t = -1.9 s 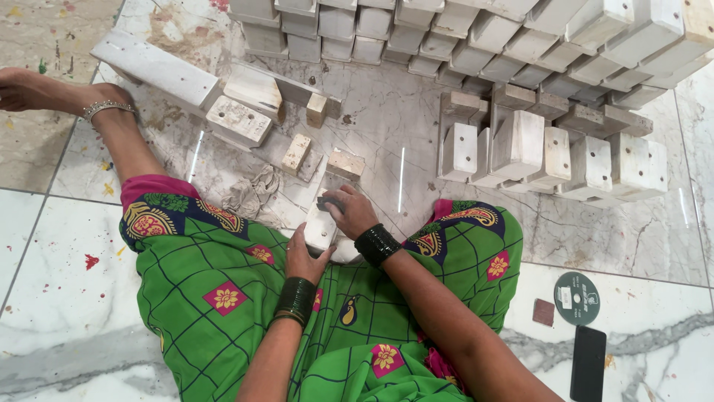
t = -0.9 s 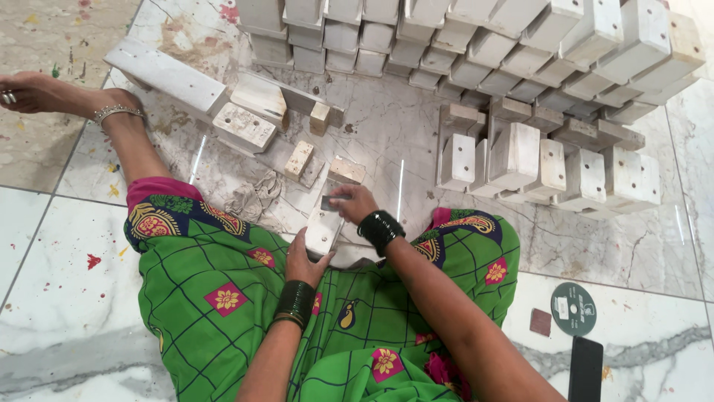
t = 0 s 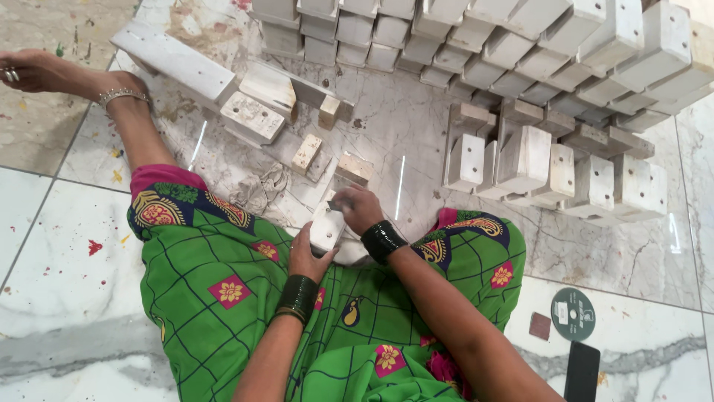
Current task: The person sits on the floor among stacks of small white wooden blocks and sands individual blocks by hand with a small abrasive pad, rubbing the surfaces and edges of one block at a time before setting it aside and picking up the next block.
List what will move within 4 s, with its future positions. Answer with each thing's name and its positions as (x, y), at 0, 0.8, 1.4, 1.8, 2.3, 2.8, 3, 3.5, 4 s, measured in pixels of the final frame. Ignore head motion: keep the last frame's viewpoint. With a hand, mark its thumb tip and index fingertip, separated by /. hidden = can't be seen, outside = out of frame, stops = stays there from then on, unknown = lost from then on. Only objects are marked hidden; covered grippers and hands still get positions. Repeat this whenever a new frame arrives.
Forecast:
small dark gray abrasive pad: (337, 205) (339, 196) (336, 198) (337, 201) (343, 220) (338, 220) (333, 230) (336, 224) (345, 218)
right hand: (340, 200)/(336, 195) (345, 202)/(331, 198) (331, 214)/(330, 208) (337, 199)/(336, 199) (346, 222)/(340, 208) (338, 224)/(333, 223) (337, 235)/(332, 232) (335, 222)/(334, 218) (341, 218)/(340, 212)

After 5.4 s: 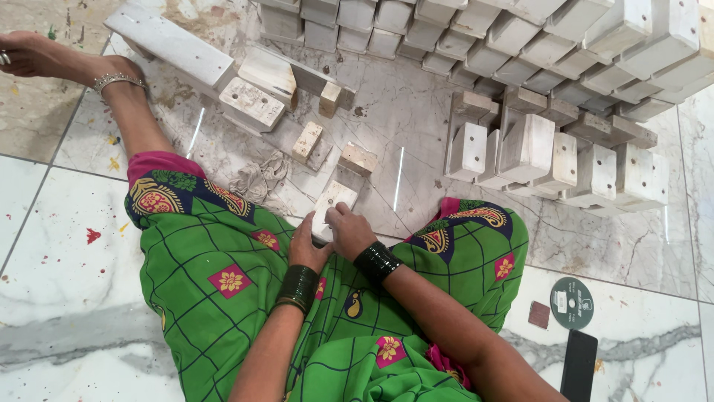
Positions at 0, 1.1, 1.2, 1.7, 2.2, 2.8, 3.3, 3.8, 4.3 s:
white bracket-shaped block with two holes: (338, 195) (335, 199) (336, 199) (346, 199) (347, 199) (342, 195) (341, 198) (336, 196) (323, 199)
small dark gray abrasive pad: (331, 219) (333, 199) (341, 195) (377, 179) (359, 238) (360, 203) (362, 230) (342, 254) (332, 238)
left hand: (336, 243)/(312, 209) (339, 241)/(310, 209) (338, 240)/(310, 209) (336, 235)/(326, 222) (339, 234)/(326, 220) (337, 233)/(324, 219) (336, 234)/(322, 219) (326, 231)/(314, 217) (299, 228)/(311, 232)
right hand: (332, 228)/(330, 221) (330, 194)/(327, 190) (339, 192)/(337, 185) (373, 178)/(375, 170) (359, 243)/(357, 241) (362, 201)/(360, 197) (364, 237)/(358, 231) (344, 262)/(338, 259) (333, 240)/(335, 232)

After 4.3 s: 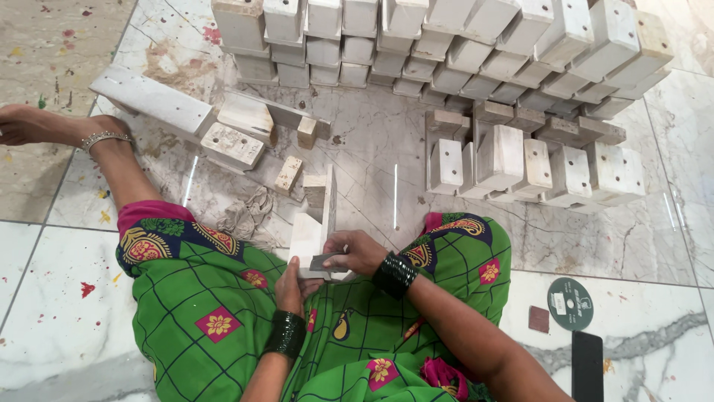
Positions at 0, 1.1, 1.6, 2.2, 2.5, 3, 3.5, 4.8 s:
white bracket-shaped block with two holes: (315, 226) (306, 229) (317, 238) (317, 238) (315, 240) (326, 240) (335, 240) (327, 236)
small dark gray abrasive pad: (326, 264) (335, 231) (357, 208) (351, 203) (317, 234) (356, 205) (384, 195) (369, 221)
left hand: (293, 258)/(306, 260) (261, 268)/(273, 256) (291, 265)/(280, 257) (280, 264)/(275, 257) (282, 268)/(272, 262) (319, 276)/(281, 251) (329, 278)/(293, 249) (293, 273)/(281, 242)
right hand: (326, 265)/(329, 257) (329, 223)/(328, 221) (359, 209)/(358, 204) (351, 200)/(347, 197) (316, 235)/(311, 230) (354, 207)/(350, 201) (382, 194)/(384, 188) (368, 221)/(371, 209)

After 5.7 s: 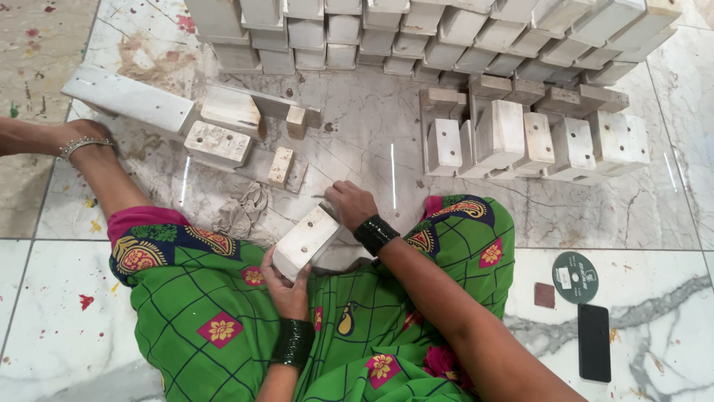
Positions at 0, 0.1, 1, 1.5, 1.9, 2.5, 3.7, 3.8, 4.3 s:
white bracket-shaped block with two holes: (315, 232) (318, 233) (317, 228) (312, 226) (311, 229) (310, 230) (310, 215) stops
small dark gray abrasive pad: (329, 207) (329, 209) (334, 209) (331, 201) (326, 205) (337, 199) (375, 170) (370, 171) (322, 223)
left hand: (310, 265)/(273, 248) (312, 265)/(276, 248) (309, 262)/(275, 247) (305, 261)/(272, 246) (306, 263)/(270, 249) (306, 261)/(268, 249) (268, 250)/(289, 257) (271, 249)/(296, 259) (274, 246)/(307, 258)
right hand: (326, 199)/(329, 197) (332, 209)/(331, 206) (339, 213)/(332, 207) (339, 207)/(329, 198) (330, 204)/(323, 199) (345, 198)/(335, 193) (381, 167)/(381, 153) (376, 170)/(381, 152) (323, 239)/(316, 220)

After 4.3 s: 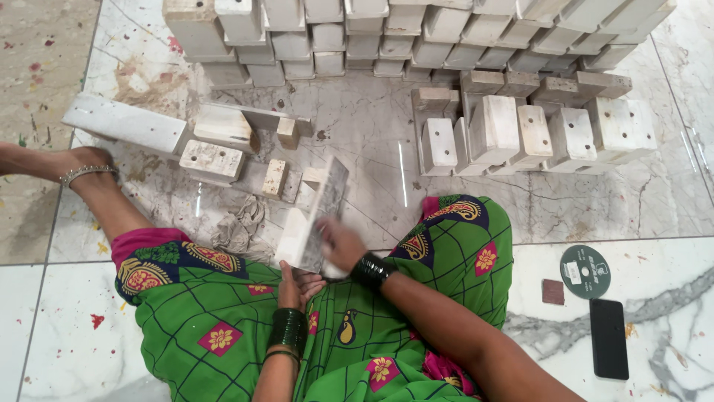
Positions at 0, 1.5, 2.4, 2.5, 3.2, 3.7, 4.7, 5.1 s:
small dark gray abrasive pad: (324, 229) (340, 198) (334, 202) (329, 207) (357, 176) (330, 192) (319, 214) (324, 223)
left hand: (279, 255)/(313, 264) (289, 256)/(285, 257) (294, 251)/(294, 253) (293, 251)/(295, 252) (278, 254)/(298, 247) stops
right hand: (326, 245)/(318, 226) (346, 204)/(344, 191) (344, 212)/(331, 199) (338, 221)/(324, 207) (364, 182)/(360, 167) (332, 200)/(326, 176) (329, 227)/(313, 213) (331, 231)/(317, 221)

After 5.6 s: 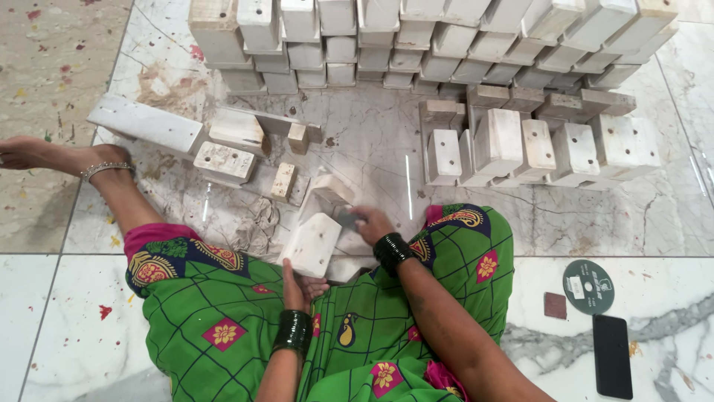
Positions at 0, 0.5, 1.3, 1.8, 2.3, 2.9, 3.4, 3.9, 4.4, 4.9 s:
white bracket-shaped block with two holes: (319, 227) (313, 222) (322, 227) (331, 230) (331, 229) (332, 231) (338, 229) (339, 230) (339, 226) (340, 224)
small dark gray abrasive pad: (346, 217) (348, 215) (339, 204) (352, 208) (359, 212) (335, 213) (337, 217) (332, 232) (312, 268) (320, 259)
left hand: (281, 253)/(315, 257) (275, 255)/(315, 257) (318, 260)/(314, 264) (327, 266)/(315, 264) (322, 261)/(318, 263) (329, 264)/(317, 262) (340, 270)/(316, 263) (344, 274)/(313, 261) (339, 270)/(320, 252) (339, 268)/(312, 251)
right hand: (352, 216)/(346, 202) (354, 215)/(350, 200) (354, 217)/(338, 209) (351, 211)/(351, 212) (355, 211)/(359, 218) (347, 197)/(331, 204) (341, 209)/(335, 215) (332, 233)/(330, 230) (313, 279)/(306, 273) (319, 272)/(317, 257)

